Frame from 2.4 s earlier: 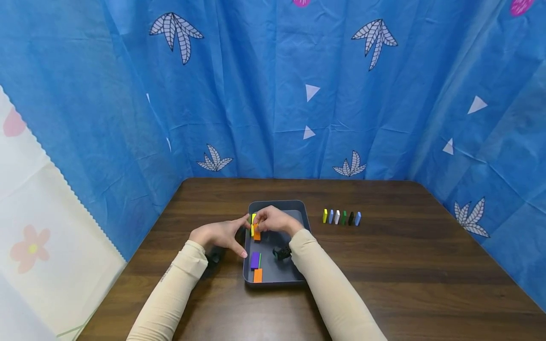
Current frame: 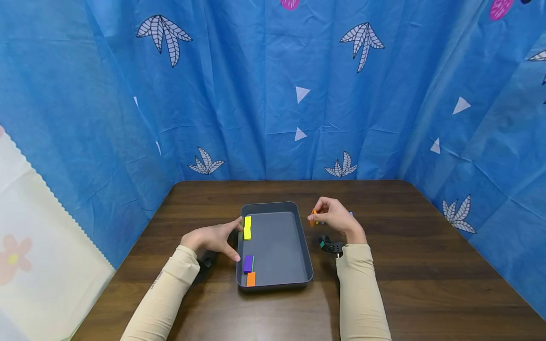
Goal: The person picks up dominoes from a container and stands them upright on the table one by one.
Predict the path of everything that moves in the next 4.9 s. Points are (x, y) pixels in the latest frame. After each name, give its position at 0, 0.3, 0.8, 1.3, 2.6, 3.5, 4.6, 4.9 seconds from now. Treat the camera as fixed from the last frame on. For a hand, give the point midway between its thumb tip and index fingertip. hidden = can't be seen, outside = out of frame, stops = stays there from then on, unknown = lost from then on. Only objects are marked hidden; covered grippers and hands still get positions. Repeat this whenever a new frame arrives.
orange domino: (313, 218) (317, 221) (319, 227) stops
right hand: (313, 218) (317, 222) (319, 228) (318, 231) (305, 203) (250, 227) (249, 237) (247, 237)

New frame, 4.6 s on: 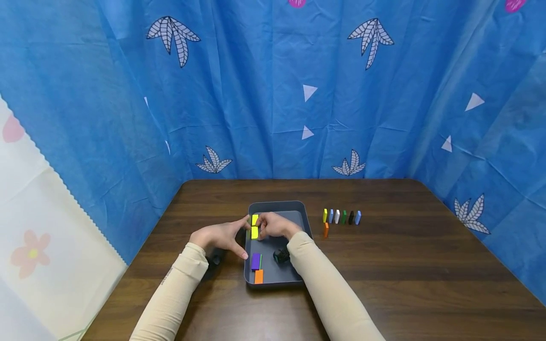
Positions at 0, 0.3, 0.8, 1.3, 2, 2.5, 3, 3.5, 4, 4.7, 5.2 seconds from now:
yellow domino: (254, 232) (255, 233) (255, 231) (255, 241) (255, 241) (255, 240) (257, 236) (259, 229) (270, 215) (305, 211) (324, 212)
right hand: (256, 235) (255, 235) (256, 235) (258, 231) (254, 245) (253, 243) (255, 237) (258, 229) (268, 216) (303, 212) (322, 211)

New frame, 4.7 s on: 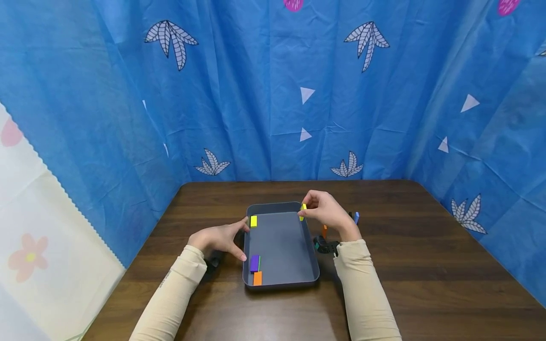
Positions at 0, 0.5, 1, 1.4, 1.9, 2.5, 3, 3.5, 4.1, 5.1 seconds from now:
yellow domino: (303, 212) (322, 213) (334, 218) (334, 223) (332, 229) stops
right hand: (301, 213) (320, 212) (332, 219) (333, 223) (331, 230) (330, 231) (335, 223) (303, 207) (260, 215) (253, 223)

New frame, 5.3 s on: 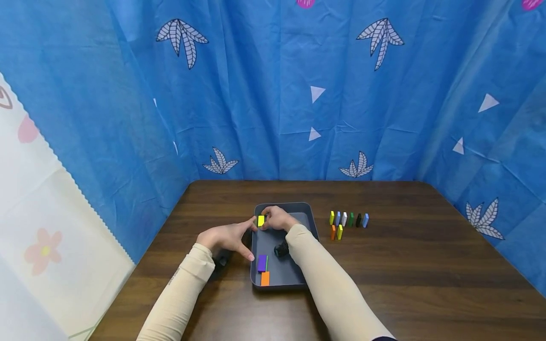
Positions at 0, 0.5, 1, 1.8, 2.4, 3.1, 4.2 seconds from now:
yellow domino: (261, 221) (263, 221) (266, 219) (271, 212) (272, 211) (283, 198) (353, 204)
right hand: (260, 223) (261, 224) (265, 222) (269, 216) (268, 215) (278, 199) (349, 202)

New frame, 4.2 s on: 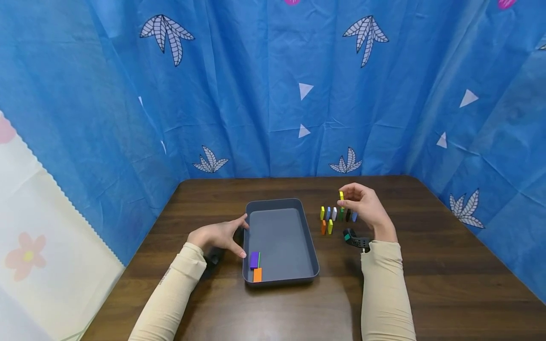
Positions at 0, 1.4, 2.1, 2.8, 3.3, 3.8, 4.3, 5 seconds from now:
yellow domino: (342, 199) (338, 222) (336, 226) stops
right hand: (339, 198) (338, 223) (337, 227) (336, 229) (339, 226) (332, 204) (294, 209) (259, 238)

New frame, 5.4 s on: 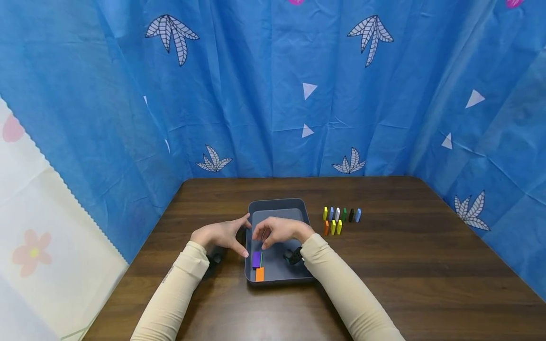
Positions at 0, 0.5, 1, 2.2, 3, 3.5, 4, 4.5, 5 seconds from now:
purple domino: (257, 259) (257, 259) (256, 260) (256, 260) (258, 246) (263, 231) (278, 219) (296, 209) (311, 204)
right hand: (256, 247) (255, 255) (255, 259) (258, 259) (260, 246) (265, 231) (282, 220) (300, 210) (315, 205)

